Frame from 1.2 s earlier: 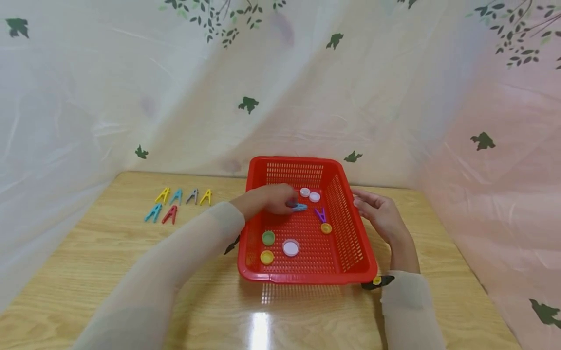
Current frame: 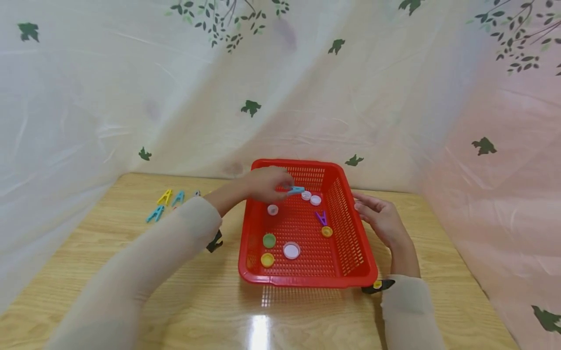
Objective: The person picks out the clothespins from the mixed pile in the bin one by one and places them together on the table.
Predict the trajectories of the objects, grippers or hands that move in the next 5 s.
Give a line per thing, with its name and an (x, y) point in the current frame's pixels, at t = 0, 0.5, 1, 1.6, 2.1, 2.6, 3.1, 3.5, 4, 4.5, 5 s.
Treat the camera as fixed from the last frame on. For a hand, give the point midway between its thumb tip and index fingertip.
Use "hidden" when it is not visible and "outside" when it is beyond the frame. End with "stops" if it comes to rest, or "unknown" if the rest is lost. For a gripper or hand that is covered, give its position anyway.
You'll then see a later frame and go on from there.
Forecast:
light blue clothespin: (296, 190) (269, 180) (225, 171) (186, 188) (183, 200) (189, 207) (190, 211) stops
left hand: (292, 193) (265, 184) (221, 177) (186, 195) (185, 207) (191, 216) (193, 218) (192, 221) (191, 215) (203, 185) (257, 161)

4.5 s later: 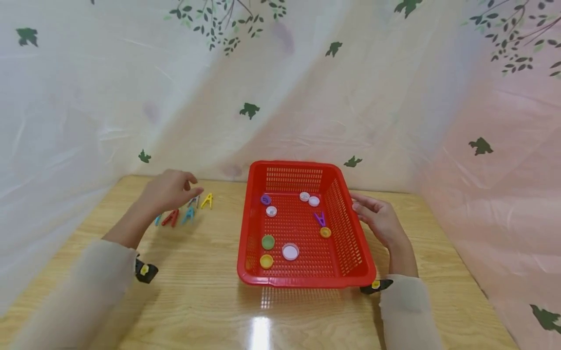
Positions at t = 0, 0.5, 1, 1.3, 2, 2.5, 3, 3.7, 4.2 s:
purple clothespin: (321, 220) (321, 220) (321, 220) (321, 220) (321, 220) (321, 220) (321, 219) (317, 205) (307, 191)
left hand: (202, 187) (255, 162) (298, 173) (319, 182) (323, 209) (324, 213) (321, 219) (315, 207) (306, 195)

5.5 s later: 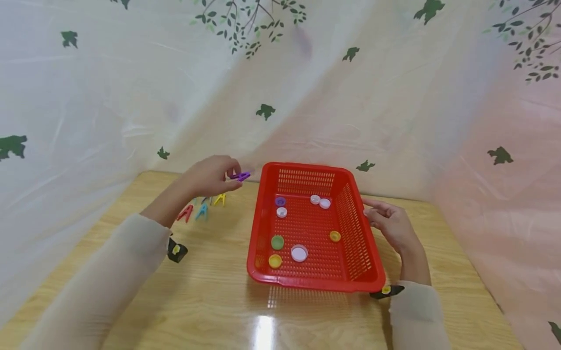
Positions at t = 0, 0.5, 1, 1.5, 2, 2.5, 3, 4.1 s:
purple clothespin: (241, 176) (215, 197) (214, 208) (217, 210) stops
left hand: (241, 182) (217, 203) (217, 214) (221, 216) (221, 220) (220, 219) (219, 216) (188, 195)
right hand: (363, 205) (364, 205) (364, 204) (364, 204) (364, 205) (363, 205) (364, 205) (379, 197)

